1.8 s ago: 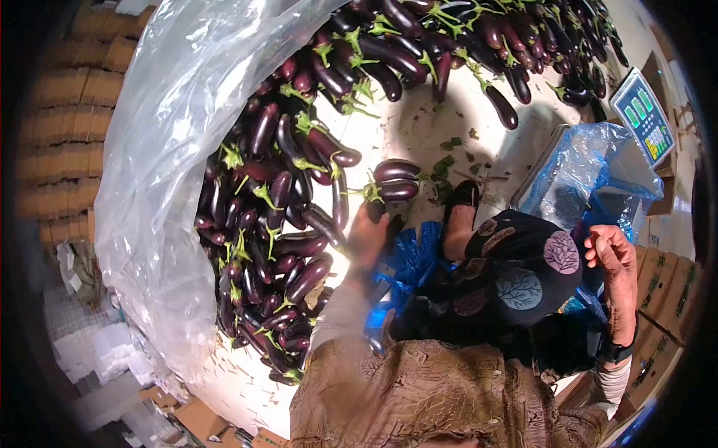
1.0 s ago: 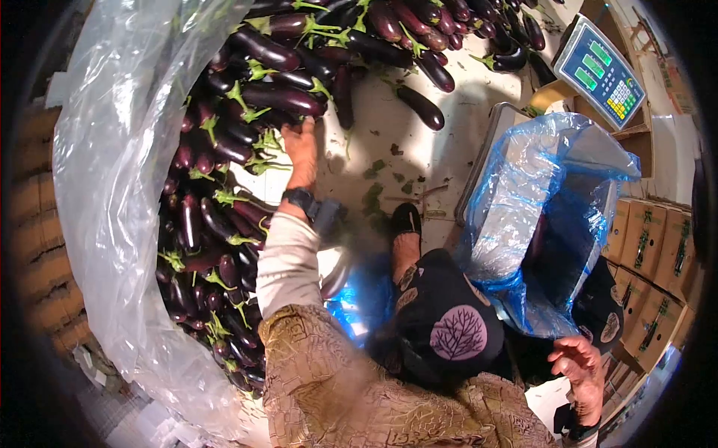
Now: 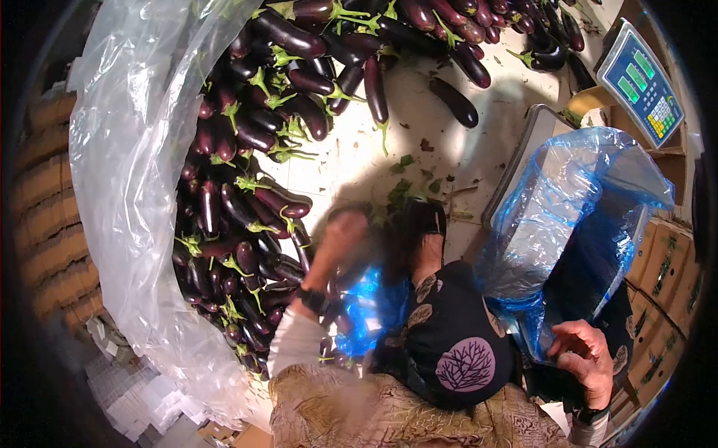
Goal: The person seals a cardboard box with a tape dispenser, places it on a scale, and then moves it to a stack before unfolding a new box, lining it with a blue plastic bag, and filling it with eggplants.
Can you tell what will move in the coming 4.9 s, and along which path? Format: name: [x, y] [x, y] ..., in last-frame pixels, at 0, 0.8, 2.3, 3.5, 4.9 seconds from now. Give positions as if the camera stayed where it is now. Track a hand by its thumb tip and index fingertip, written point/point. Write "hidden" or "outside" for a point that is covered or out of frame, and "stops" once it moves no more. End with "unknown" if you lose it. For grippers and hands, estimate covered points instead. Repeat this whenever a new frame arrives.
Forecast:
large curved glossy eggplant: [309, 115] [347, 160] [375, 198] stops
small slender eggplant: hidden hidden [329, 134] [328, 277] [328, 277]
left hand: [364, 226]/[359, 215] [352, 185]/[348, 179] [347, 151]/[328, 150] [299, 407]/[297, 408] [359, 397]/[361, 387]
right hand: [559, 362]/[558, 332] [561, 345]/[561, 317] [557, 342]/[557, 316] [561, 295]/[557, 280] [555, 356]/[551, 324]

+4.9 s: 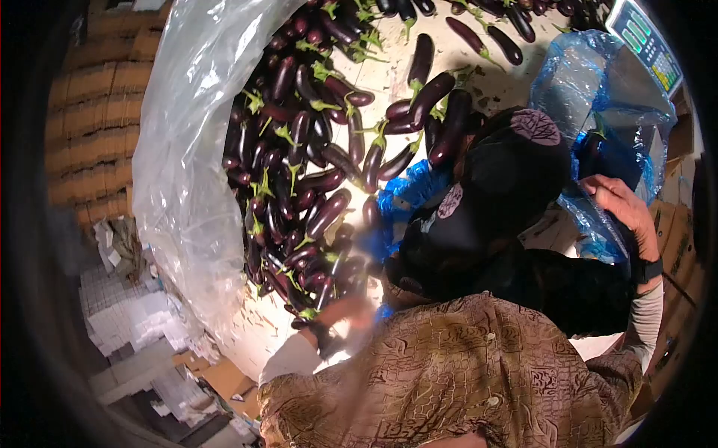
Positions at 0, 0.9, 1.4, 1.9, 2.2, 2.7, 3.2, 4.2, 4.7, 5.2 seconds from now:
large dark long-stemmed eggplant: hidden hidden hidden hidden hidden hidden hidden [616, 110] [608, 137] [595, 147]
left hand: [362, 312]/[367, 303] [371, 210]/[371, 206] [385, 241]/[385, 237] [402, 245]/[402, 240] [393, 210]/[391, 204] [399, 176]/[390, 159] [307, 158]/[290, 153] [612, 84]/[596, 95] [611, 138]/[598, 134] [586, 171]/[590, 141]
right hand: [597, 193]/[587, 187] [590, 236]/[565, 205] [579, 227]/[587, 176] [559, 237]/[556, 210] [570, 240]/[566, 218] [585, 214]/[579, 194] [606, 189]/[602, 180] [584, 164]/[584, 152] [590, 163]/[588, 147] [592, 178]/[591, 172]

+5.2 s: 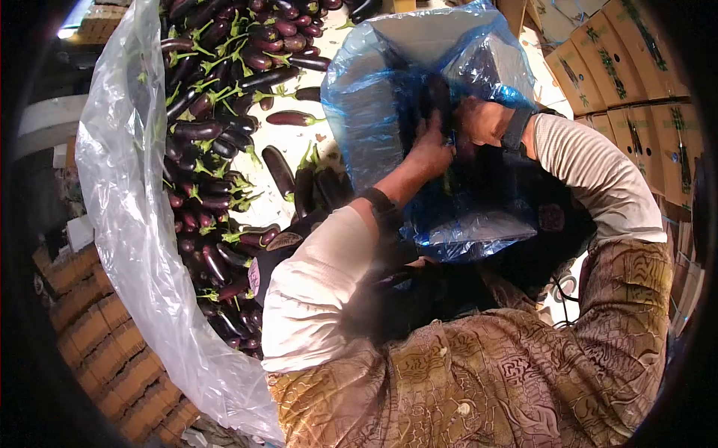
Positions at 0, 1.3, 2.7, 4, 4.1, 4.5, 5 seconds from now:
large curved glossy eggplant: [304, 190] [304, 190] [304, 190] [304, 190] [304, 190] [304, 192] [271, 210]
large dark long-stemmed eggplant: [438, 114] [436, 113] [446, 123] hidden hidden hidden [399, 135]
left hand: [447, 147]/[430, 114] [453, 160]/[449, 144] [343, 255]/[341, 247] [368, 250]/[368, 248] [356, 248]/[356, 247] [310, 213]/[293, 210] [261, 229]/[279, 216]
right hand: [469, 130]/[465, 124] [454, 138]/[453, 126] [420, 159]/[411, 148] [478, 122]/[465, 114] [476, 130]/[464, 125] [465, 146]/[455, 139] [449, 192]/[434, 162]

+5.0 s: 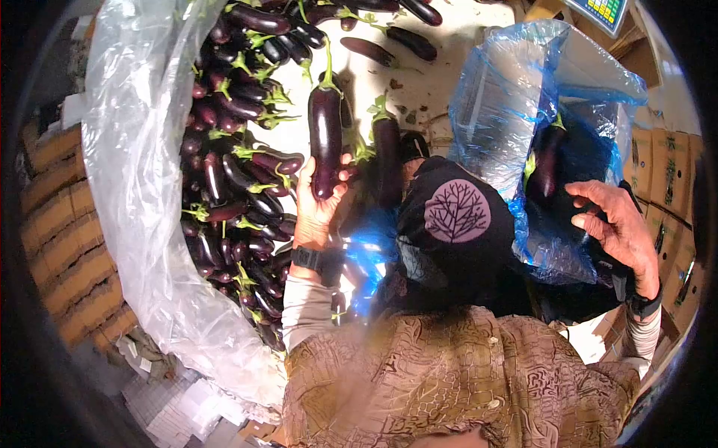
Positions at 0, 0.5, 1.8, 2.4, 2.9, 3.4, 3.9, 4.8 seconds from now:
large curved glossy eggplant: [325, 140] [373, 138] [547, 172] [512, 161] [522, 166] [540, 175] [576, 194] [576, 194]
long straight dark eggplant: [333, 100] [333, 100] [333, 100] [333, 100] [336, 101] [333, 85] [443, 59] [573, 163]
left hand: [310, 158]/[336, 150] [313, 183]/[411, 156] [380, 173]/[392, 157] [380, 173]/[386, 167] [352, 128]/[331, 121] [328, 104]/[344, 105] [448, 111]/[453, 85] [438, 143]/[444, 114]
right hand: [577, 222]/[574, 188] [604, 243]/[568, 144] [545, 122]/[565, 106] [524, 122]/[531, 107] [524, 133]/[527, 113] [534, 146]/[540, 127] [566, 143]/[543, 70] [587, 169]/[592, 144]

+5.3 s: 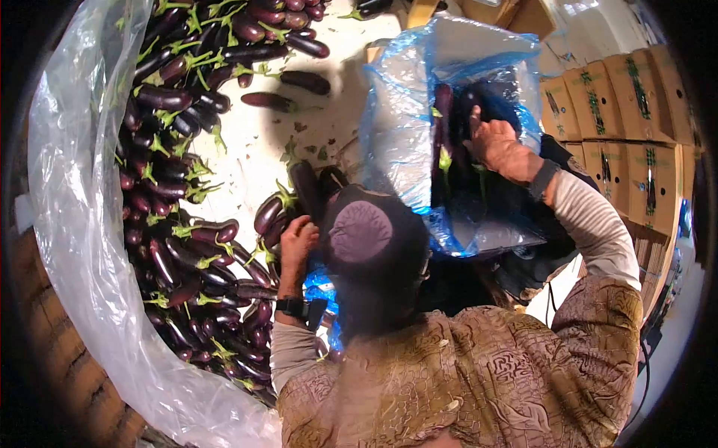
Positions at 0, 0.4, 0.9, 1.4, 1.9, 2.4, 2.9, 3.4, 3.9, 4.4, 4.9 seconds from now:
long thick purple eggplant: [306, 188] [306, 188] [306, 188] [303, 187] [270, 177] [261, 185] [234, 211] stops
plump blackish eggplant: hidden hidden [304, 227] [304, 227] [304, 227] [304, 227] [304, 227] [305, 218] [431, 111] [476, 158] [454, 161]
left hand: [307, 223]/[306, 213] [296, 198]/[293, 191] [270, 236]/[248, 221] [319, 205]/[293, 192] [250, 195]/[263, 171] [256, 185]/[251, 179] [255, 229]/[237, 223] [305, 212]/[281, 206] [419, 139]/outside [479, 165]/[463, 115] [467, 195]/[450, 139]
right hand: [466, 141]/[477, 106] [477, 156]/[472, 119] [487, 156]/[468, 149] [487, 154]/[464, 144] [484, 160]/[476, 154] [487, 163]/[470, 154] [486, 155]/[469, 144] [479, 158]/[468, 146] [487, 156]/[480, 150] [495, 154]/[492, 150] [483, 158]/[476, 153]

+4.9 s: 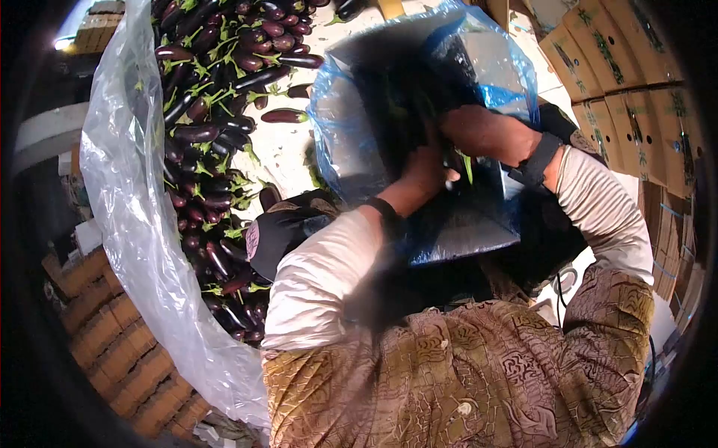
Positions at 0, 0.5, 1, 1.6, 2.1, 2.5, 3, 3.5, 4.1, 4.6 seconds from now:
small slender eggplant: [318, 266] [318, 266] [318, 266] [318, 266] [307, 268] [300, 273] stops
short plump purple eggplant: [299, 210] [299, 210] [299, 210] [299, 210] [299, 210] [299, 210] [296, 203] [289, 227] [285, 279] [293, 280]
short purple eggplant: [309, 223] [309, 223] [309, 223] [309, 223] [309, 223] [319, 224] [337, 228] stops
left hand: [454, 177]/[428, 124] [378, 144]/[369, 105] [296, 273]/[295, 268] [346, 290]/[346, 286] [312, 262]/[303, 258] [315, 234]/[304, 226] [301, 222]/[287, 210] [294, 237]/[280, 234] [274, 283]/[282, 275] [269, 287]/[268, 289]
right hand: [458, 138]/[451, 133] [451, 132]/[445, 120] [433, 184]/[414, 166] [427, 242]/[395, 230] [421, 241]/[390, 237] [416, 258]/[381, 234] [419, 262]/[389, 228] [417, 264]/[389, 230] [408, 269]/[370, 241] [405, 272]/[363, 244]

